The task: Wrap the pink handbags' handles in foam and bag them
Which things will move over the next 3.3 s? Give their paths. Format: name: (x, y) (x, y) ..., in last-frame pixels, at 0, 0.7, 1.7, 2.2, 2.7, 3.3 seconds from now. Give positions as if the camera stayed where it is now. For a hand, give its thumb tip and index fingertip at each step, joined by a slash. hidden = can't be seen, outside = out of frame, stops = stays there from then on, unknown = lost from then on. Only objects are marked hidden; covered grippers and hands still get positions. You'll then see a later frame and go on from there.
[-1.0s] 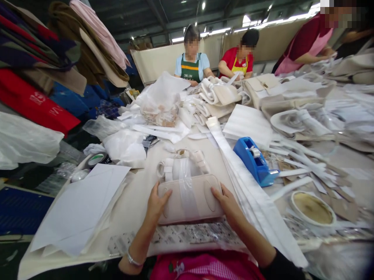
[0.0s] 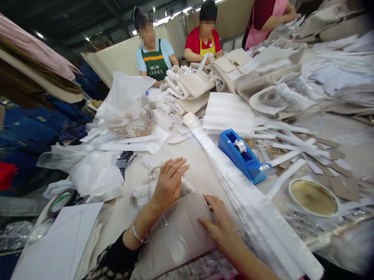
pale pink handbag: (172, 227) (176, 228) (176, 232) (171, 228) (165, 206) (169, 232)
left hand: (180, 176)/(190, 167) (165, 185)/(165, 169) (157, 186)/(156, 172) (146, 204)/(132, 194) (141, 208)/(138, 197) (140, 198)/(132, 189)
right hand: (204, 215)/(201, 196) (180, 178)/(186, 160) (179, 177)/(183, 161) (154, 222)/(149, 207) (154, 220)/(150, 207) (160, 227)/(153, 215)

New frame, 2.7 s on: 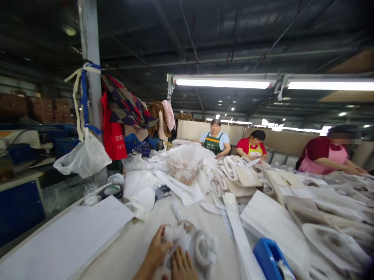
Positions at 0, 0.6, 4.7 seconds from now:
pale pink handbag: (190, 261) outside hidden
left hand: (173, 241)/(174, 229) (169, 232)/(168, 217) unknown
right hand: (168, 267)/(171, 250) (178, 279)/(178, 258) unknown

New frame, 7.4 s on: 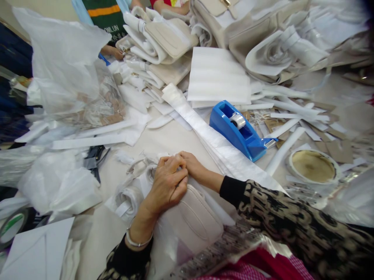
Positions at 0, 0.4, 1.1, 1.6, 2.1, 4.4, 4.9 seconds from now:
pale pink handbag: (178, 218) (180, 220) (176, 228) (198, 228) outside stops
white foam strip: (213, 204) (220, 206) hidden hidden hidden hidden hidden
left hand: (187, 178)/(187, 182) (190, 178)/(192, 181) (195, 178)/(193, 183) (222, 193)/(214, 201) (71, 226)/(85, 214) outside unknown
right hand: (177, 158)/(178, 162) (232, 208)/(214, 208) (203, 203)/(197, 197) (224, 223)/(211, 203) (81, 271)/outside unknown

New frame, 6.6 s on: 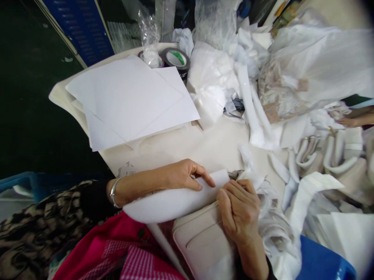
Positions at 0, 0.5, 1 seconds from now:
pale pink handbag: (213, 241) (251, 196) (201, 213)
white foam strip: (174, 201) (175, 195) (176, 190)
right hand: (220, 191)/(220, 206) (210, 176)/(203, 181) (208, 177)/(206, 188)

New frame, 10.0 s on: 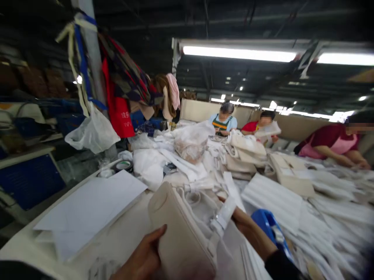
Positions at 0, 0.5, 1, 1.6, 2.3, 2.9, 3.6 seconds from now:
pale pink handbag: (187, 233) outside (187, 277) (194, 275) (191, 260) (190, 256) (186, 265)
left hand: (168, 227)/(176, 226) outside (165, 210)/(176, 217) (172, 235)/(176, 231) (178, 199)/(180, 197) (176, 201)/(176, 200) (171, 217)/(175, 217)
right hand: (220, 205)/(212, 201) (207, 224)/(199, 212) (215, 240)/(207, 227) (204, 220)/(192, 204) (204, 200)/(201, 201) (211, 204)/(209, 200) (178, 271)/(175, 241)

